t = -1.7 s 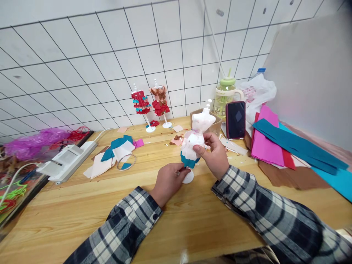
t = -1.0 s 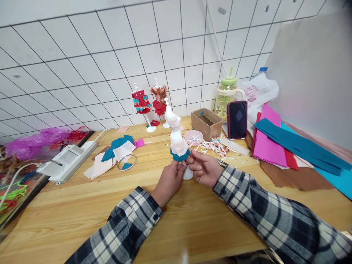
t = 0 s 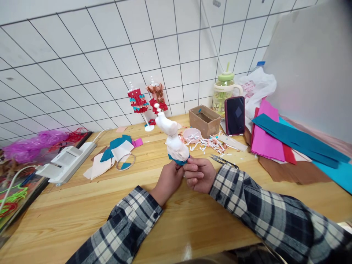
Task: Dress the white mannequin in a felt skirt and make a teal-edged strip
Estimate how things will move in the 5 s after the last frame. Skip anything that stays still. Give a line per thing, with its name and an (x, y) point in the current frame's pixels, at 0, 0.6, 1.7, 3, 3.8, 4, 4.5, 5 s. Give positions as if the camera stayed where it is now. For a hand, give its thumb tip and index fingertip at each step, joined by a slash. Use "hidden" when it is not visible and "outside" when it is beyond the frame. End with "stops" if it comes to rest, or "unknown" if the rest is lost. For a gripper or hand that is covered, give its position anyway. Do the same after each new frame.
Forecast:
white mannequin with pale pink and teal skirt: (174, 142) (178, 140) (177, 141) (176, 140) (186, 139) stops
left hand: (184, 166)/(184, 170) (184, 169)/(187, 167) (183, 170)/(186, 171) (189, 170)/(190, 171) (189, 167)/(191, 169) (189, 167)/(191, 173) (190, 171)/(191, 181) (192, 171)/(196, 172)
right hand: (185, 160)/(190, 164) (184, 163)/(191, 166) (187, 156)/(189, 163) (190, 154)/(194, 162) (197, 149)/(195, 146) (198, 150)/(202, 151) (196, 146)/(199, 138) (203, 139)/(202, 133)

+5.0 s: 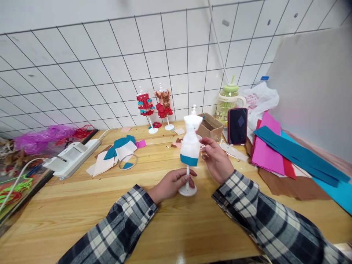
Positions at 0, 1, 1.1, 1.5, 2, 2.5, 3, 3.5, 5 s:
white mannequin with pale pink and teal skirt: (191, 147) (175, 147) (176, 146) (177, 148) (182, 149) (180, 148) (165, 145) (171, 151) (174, 145)
left hand: (193, 176)/(197, 178) (186, 169)/(188, 172) (186, 169)/(188, 174) (186, 170)/(188, 174) (187, 174)/(190, 172) (186, 172)/(190, 173) (183, 167)/(186, 165) (186, 171)/(190, 170) (186, 168)/(187, 171)
right hand: (206, 146)/(205, 140) (190, 165)/(192, 168) (190, 164)/(193, 168) (190, 166)/(194, 169) (195, 167)/(197, 172) (191, 170)/(193, 171) (192, 165)/(181, 163) (192, 164)/(199, 173) (191, 167)/(190, 166)

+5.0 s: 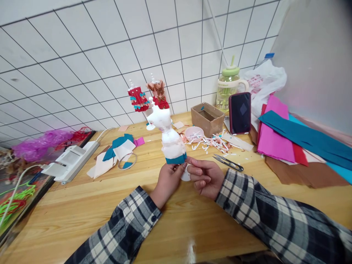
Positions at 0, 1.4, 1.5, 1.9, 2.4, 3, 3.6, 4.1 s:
white mannequin with pale pink and teal skirt: (171, 140) (175, 144) (177, 145) (166, 143) (170, 145) (177, 145) stops
left hand: (186, 164)/(188, 166) (188, 167)/(191, 168) (188, 167)/(191, 168) (185, 164)/(187, 163) (186, 165)/(189, 165) (190, 168)/(191, 166) (192, 170)/(192, 166) (193, 171)/(194, 169)
right hand: (190, 162)/(189, 161) (192, 161)/(199, 166) (193, 164)/(200, 168) (191, 164)/(183, 160) (192, 155)/(190, 156) (196, 154)/(197, 149) (198, 154)/(198, 156) (197, 153)/(197, 154)

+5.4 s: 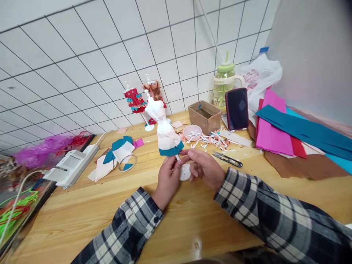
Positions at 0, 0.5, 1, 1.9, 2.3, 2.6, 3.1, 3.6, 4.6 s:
white mannequin with pale pink and teal skirt: (166, 133) (172, 138) (177, 141) (172, 140) (175, 142) (171, 142) (170, 148) (172, 148) (179, 138)
left hand: (180, 161)/(183, 162) (185, 166)/(188, 169) (189, 167)/(193, 170) (185, 167)/(190, 167) (187, 168)/(191, 168) (187, 166)/(191, 167) (189, 168)/(194, 167) (188, 168)/(195, 169) (188, 169)/(193, 173)
right hand: (187, 152)/(183, 154) (187, 153)/(192, 162) (190, 157)/(196, 162) (188, 157)/(196, 165) (191, 157)/(195, 163) (190, 159)/(195, 167) (189, 162)/(195, 166) (190, 162)/(199, 169) (193, 154)/(199, 165)

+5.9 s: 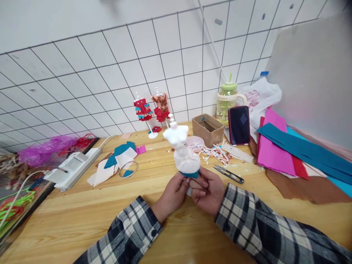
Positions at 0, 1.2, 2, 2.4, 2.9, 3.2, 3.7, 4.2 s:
white mannequin with pale pink and teal skirt: (184, 155) (165, 152) (170, 152) (165, 155) (169, 153) (170, 152) (176, 154) (178, 153)
left hand: (191, 179)/(194, 177) (185, 173)/(188, 175) (183, 175)/(190, 174) (189, 175)/(190, 172) (188, 174)/(187, 164) (188, 174)/(191, 168) (191, 179)/(194, 179) (188, 176)/(191, 174)
right hand: (196, 165)/(200, 175) (191, 172)/(186, 175) (192, 173)/(190, 173) (187, 176)/(184, 172) (189, 177)/(183, 171) (190, 173)/(195, 171) (192, 171)/(192, 170) (196, 172)/(196, 173)

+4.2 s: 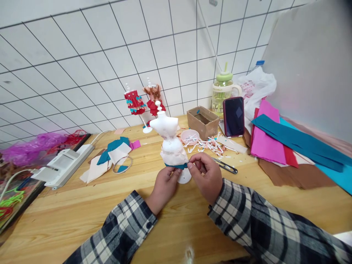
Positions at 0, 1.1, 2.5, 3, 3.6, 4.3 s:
left hand: (182, 169)/(186, 167) (180, 167)/(184, 168) (182, 169)/(186, 171) (181, 170)/(186, 172) (183, 169)/(187, 171) (183, 172)/(187, 176)
right hand: (189, 165)/(190, 166) (187, 165)/(183, 162) (189, 161)/(198, 176) (188, 162)/(194, 173) (191, 157)/(189, 165) (189, 165)/(194, 174)

